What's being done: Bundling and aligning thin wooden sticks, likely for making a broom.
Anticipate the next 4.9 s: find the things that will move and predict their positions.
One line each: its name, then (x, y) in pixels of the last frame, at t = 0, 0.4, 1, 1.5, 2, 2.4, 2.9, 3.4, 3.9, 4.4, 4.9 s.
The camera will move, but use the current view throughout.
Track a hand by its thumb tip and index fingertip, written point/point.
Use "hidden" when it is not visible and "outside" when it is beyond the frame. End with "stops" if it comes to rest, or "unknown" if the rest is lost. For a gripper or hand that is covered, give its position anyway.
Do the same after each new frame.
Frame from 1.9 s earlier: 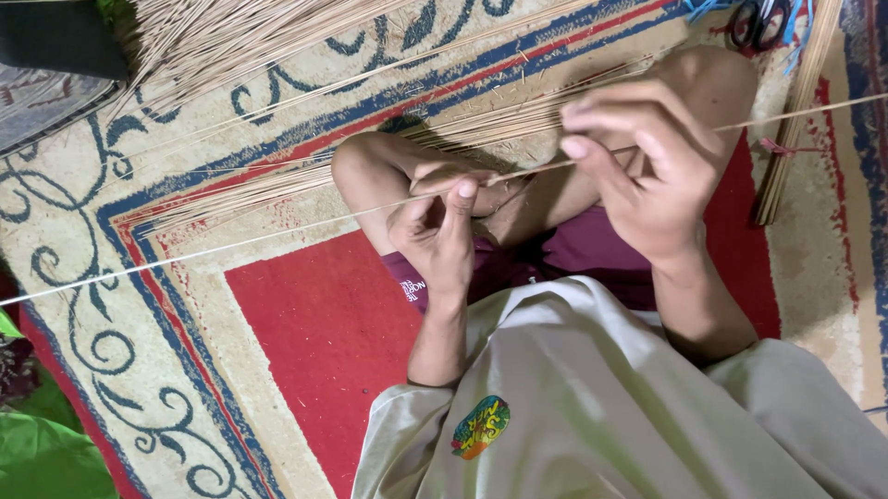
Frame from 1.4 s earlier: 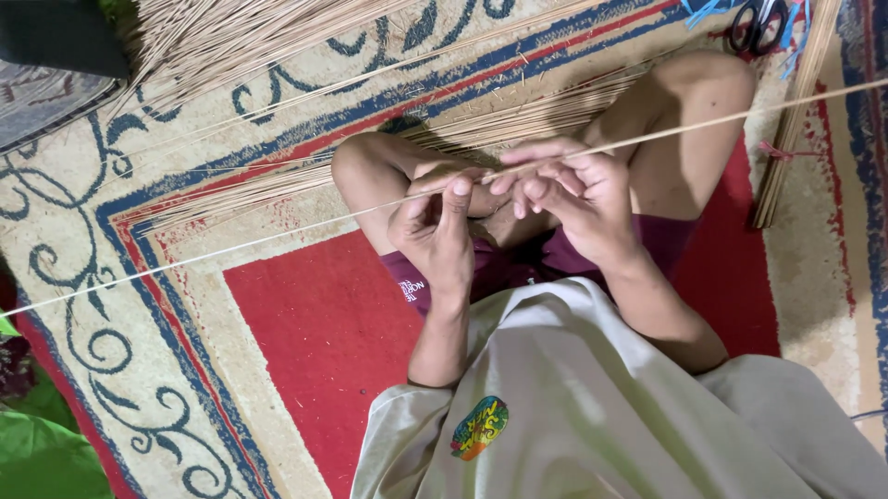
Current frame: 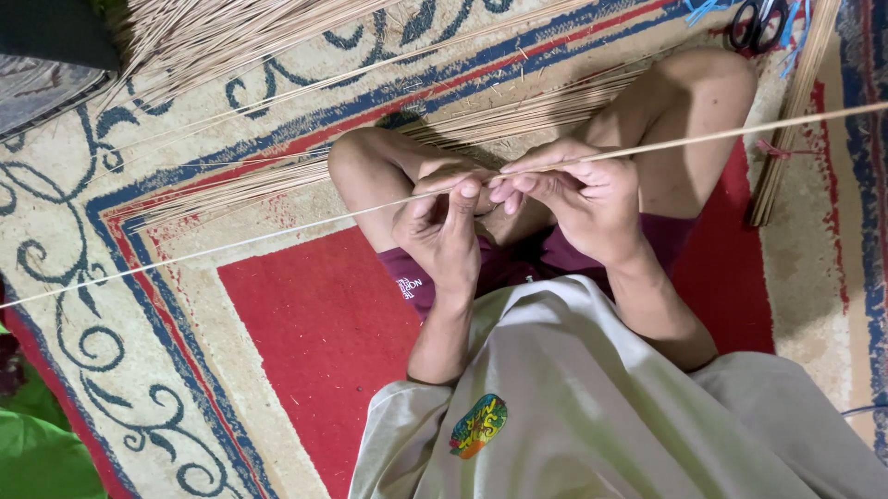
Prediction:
long thin wooden stick: (493, 177) (493, 174) (489, 177) (506, 158) (506, 153) (501, 156) (506, 153) (506, 147) (496, 162) (484, 148) (481, 145)
left hand: (476, 175)/(478, 179) (470, 171)/(474, 170) (499, 179)/(502, 166) (446, 168)/(499, 153) (452, 169)/(495, 151) (462, 166)/(493, 149) (500, 169)/(500, 169) (496, 169)/(436, 100) (439, 166)/(464, 162) (440, 162)/(460, 159) (447, 158)/(467, 150)
right hand: (511, 177)/(502, 177) (511, 188)/(514, 158) (520, 156)/(516, 166) (531, 151)/(522, 154) (528, 161)/(526, 172) (533, 138)/(527, 136) (567, 123)/(564, 125) (580, 114)/(574, 115) (540, 150)/(530, 153) (524, 175)/(522, 180) (507, 151)/(493, 114)

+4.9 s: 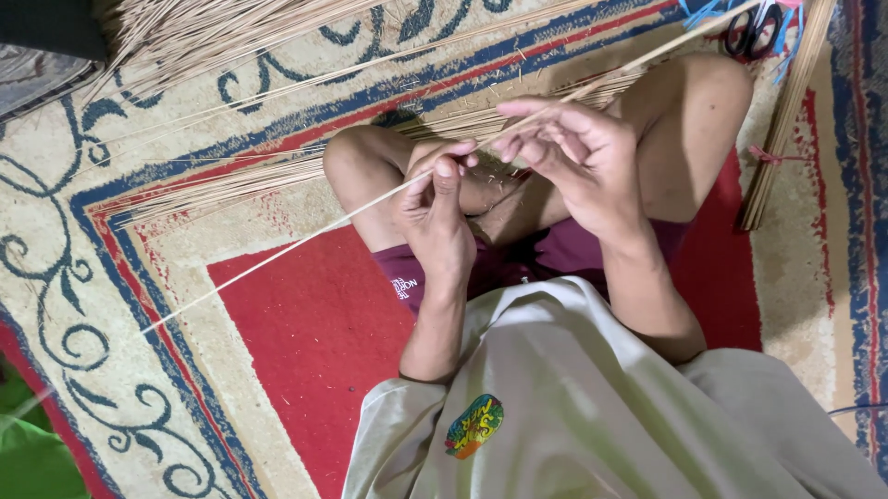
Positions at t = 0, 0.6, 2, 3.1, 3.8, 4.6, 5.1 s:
long thin wooden stick: (483, 144) (487, 154) (496, 144) (484, 116) (500, 138) (517, 166) (512, 169)
left hand: (448, 156)/(468, 149) (454, 170)/(476, 153) (475, 169)/(461, 152) (459, 137)/(463, 143) (487, 137)/(493, 130) (495, 164)/(505, 164) (481, 165)/(495, 169)
right hand: (509, 151)/(496, 113) (538, 130)/(521, 144) (637, 99)/(620, 114) (660, 72)/(636, 81) (573, 112)/(557, 120) (547, 168)/(530, 166) (543, 169)/(527, 184)

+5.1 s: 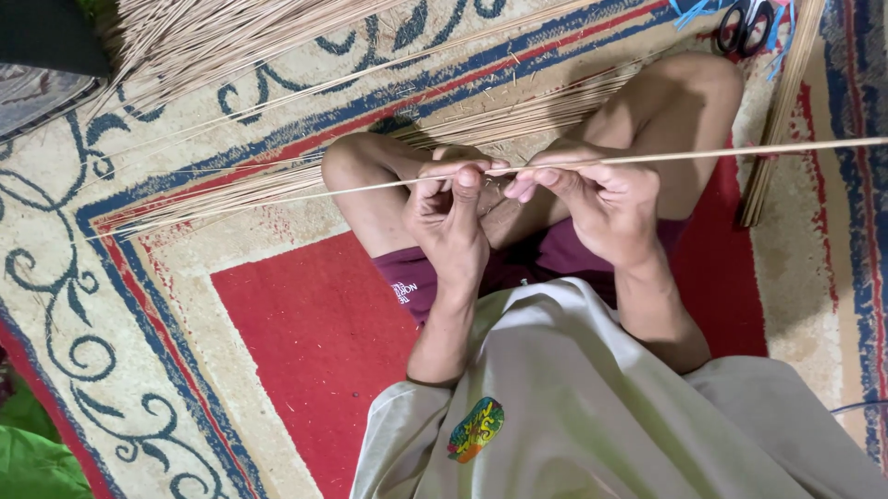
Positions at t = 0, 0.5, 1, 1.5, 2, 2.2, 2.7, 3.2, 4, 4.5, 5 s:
long thin wooden stick: (502, 171) (470, 142) (456, 140) (475, 160) (482, 157) (483, 157) (486, 155) (471, 135) (412, 122) (438, 132) (436, 130)
left hand: (471, 167)/(486, 171) (413, 162)/(423, 155) (415, 161)/(421, 155) (442, 170)/(450, 163) (451, 157)/(452, 149) (459, 157)/(450, 150) (446, 160)/(440, 152) (397, 164)/(392, 152) (336, 167)/(330, 155) (367, 166)/(360, 152) (349, 166)/(344, 156)
right hand: (533, 169)/(518, 184) (602, 104)/(591, 115) (574, 118)/(538, 102) (525, 156)/(526, 178) (529, 161)/(529, 176) (530, 164)/(532, 176) (540, 173)/(540, 181) (588, 134)/(585, 131) (544, 125)/(556, 74) (517, 120)/(507, 128) (554, 106)/(544, 67)

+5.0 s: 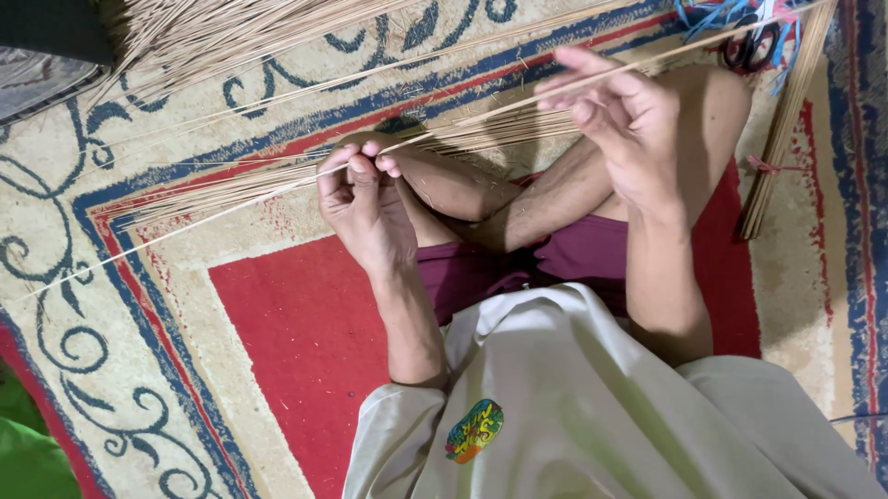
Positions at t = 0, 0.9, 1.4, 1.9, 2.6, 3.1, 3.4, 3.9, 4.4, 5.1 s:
long thin wooden stick: (447, 129) (455, 141) (451, 140) (460, 137) (464, 143) (462, 143) (459, 142) (450, 123) (449, 91) (472, 139)
left hand: (357, 162)/(353, 152) (409, 153)/(406, 146) (399, 153)/(395, 143) (413, 149)/(410, 140) (410, 157)/(406, 146) (406, 156)/(403, 146) (406, 155)/(421, 137) (388, 173)/(354, 106) (378, 147)/(413, 147) (418, 148)/(443, 145)
right hand: (568, 110)/(559, 71) (528, 123)/(517, 137) (530, 140)/(525, 125) (541, 122)/(542, 115) (526, 132)/(537, 117) (525, 142)/(531, 114) (554, 118)/(546, 112) (635, 96)/(636, 87) (660, 83)/(658, 73) (652, 102)/(647, 103)

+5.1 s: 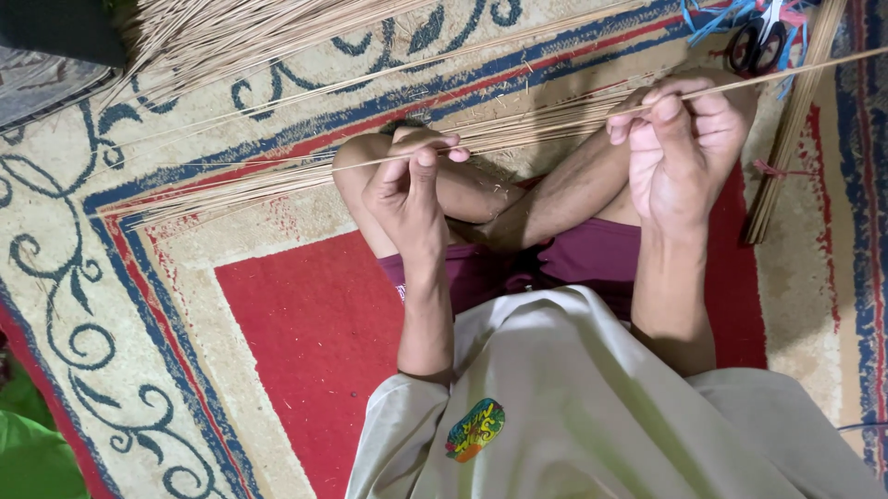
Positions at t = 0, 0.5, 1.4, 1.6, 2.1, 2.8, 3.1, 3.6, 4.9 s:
long thin wooden stick: (479, 140) (485, 164) (495, 148) (493, 144) (500, 131) (512, 150) (523, 154) (524, 161) (536, 185)
left hand: (425, 149)/(450, 146) (484, 174)/(502, 141) (429, 138)/(443, 131) (480, 148)/(430, 90) (418, 150)/(440, 155) (509, 158)/(512, 143) (523, 158)/(530, 149) (505, 156)/(525, 159) (537, 189)/(538, 185)
right hand: (659, 104)/(654, 105) (649, 117)/(636, 122) (657, 118)/(646, 119) (653, 115)/(640, 117) (670, 107)/(647, 110) (614, 124)/(606, 129) (591, 134)/(567, 137) (597, 145)/(557, 148) (584, 160)/(574, 162)

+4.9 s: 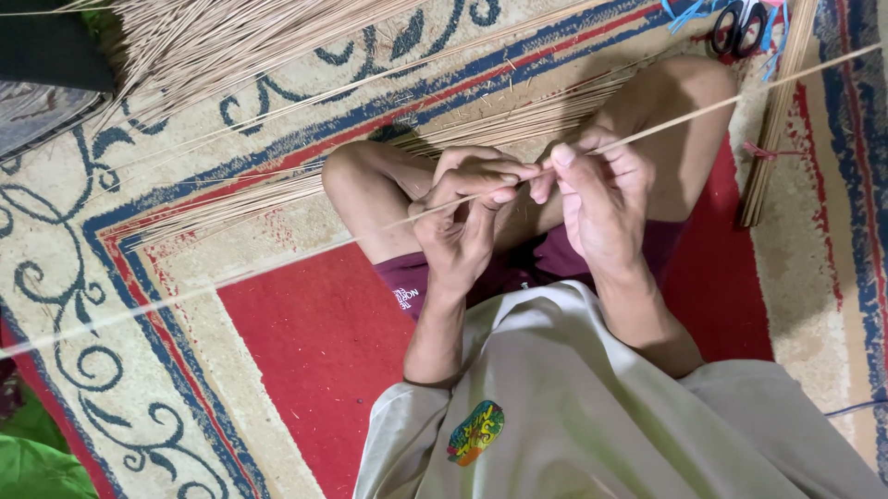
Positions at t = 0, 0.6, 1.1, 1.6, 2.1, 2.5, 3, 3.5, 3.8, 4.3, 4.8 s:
long thin wooden stick: (513, 183) (507, 165) (507, 179) (502, 166) (485, 145) (487, 159) (491, 178) (494, 175) (493, 172) (496, 175) (495, 182)
left hand: (512, 188)/(514, 184) (469, 174)/(474, 179) (501, 182)/(507, 185) (467, 176)/(473, 175) (440, 156)/(444, 156) (469, 165)/(472, 167) (468, 190)/(476, 186) (475, 174)/(465, 175) (470, 176)/(456, 175) (474, 177)/(467, 185) (466, 180)/(463, 191)
right hand: (561, 155)/(552, 158) (595, 156)/(561, 84) (568, 139)/(562, 146) (661, 110)/(557, 81) (513, 157)/(542, 71) (500, 155)/(496, 152) (522, 170)/(510, 149) (510, 175)/(493, 172) (523, 165)/(513, 156) (532, 168)/(518, 173) (534, 178)/(521, 181)

